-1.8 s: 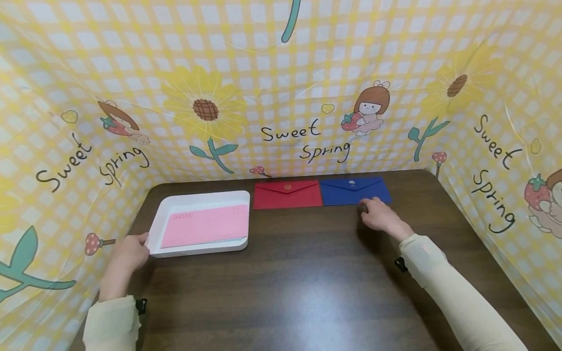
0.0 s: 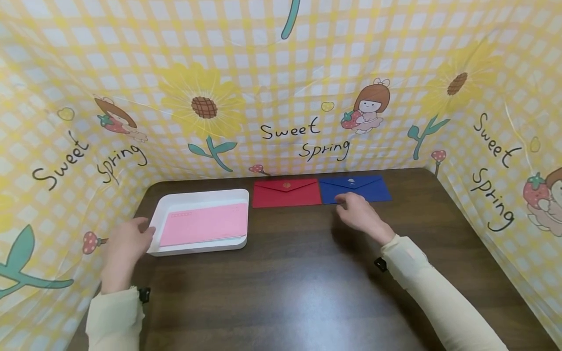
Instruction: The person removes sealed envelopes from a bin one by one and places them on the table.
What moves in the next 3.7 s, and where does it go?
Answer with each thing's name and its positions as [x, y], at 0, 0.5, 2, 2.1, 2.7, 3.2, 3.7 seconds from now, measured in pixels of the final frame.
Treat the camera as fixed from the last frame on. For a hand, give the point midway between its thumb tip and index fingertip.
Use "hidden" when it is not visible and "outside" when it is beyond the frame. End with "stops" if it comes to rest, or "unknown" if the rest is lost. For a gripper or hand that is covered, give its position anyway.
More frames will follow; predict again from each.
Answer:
left hand: [142, 224] [155, 229] [166, 232] stops
right hand: [325, 202] [306, 199] [228, 212] [224, 217] [222, 225] stops

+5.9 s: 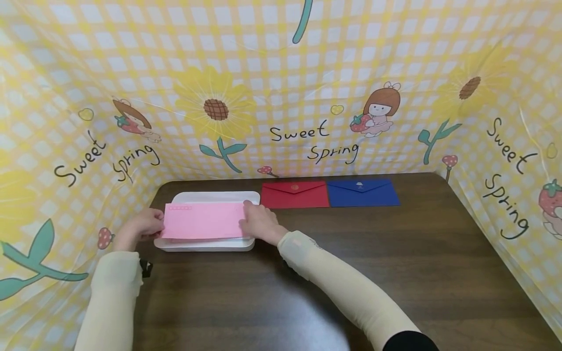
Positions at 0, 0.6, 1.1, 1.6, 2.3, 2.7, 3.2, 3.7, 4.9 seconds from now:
bright pink envelope: [205, 220] [204, 216] [208, 218] [211, 218] [218, 217] [225, 217] [232, 219] [239, 219] [250, 222]
right hand: [234, 218] [239, 206] [239, 210] [239, 213] [248, 213] [253, 214] [259, 214] [266, 215] [277, 219]

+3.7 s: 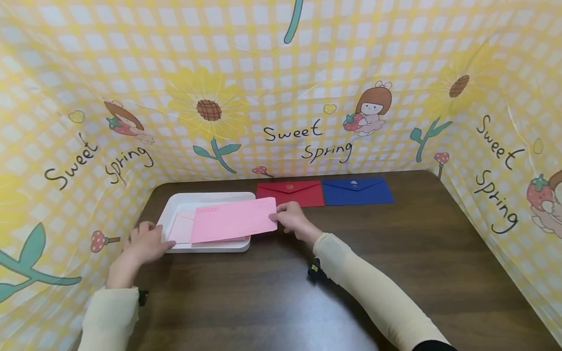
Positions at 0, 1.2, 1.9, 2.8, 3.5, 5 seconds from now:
bright pink envelope: [234, 219] [246, 222] [254, 222] [269, 220] [282, 222] [295, 219]
left hand: [160, 232] [158, 243] stops
right hand: [261, 215] [272, 218] [281, 219] [296, 218] [309, 221] [318, 217]

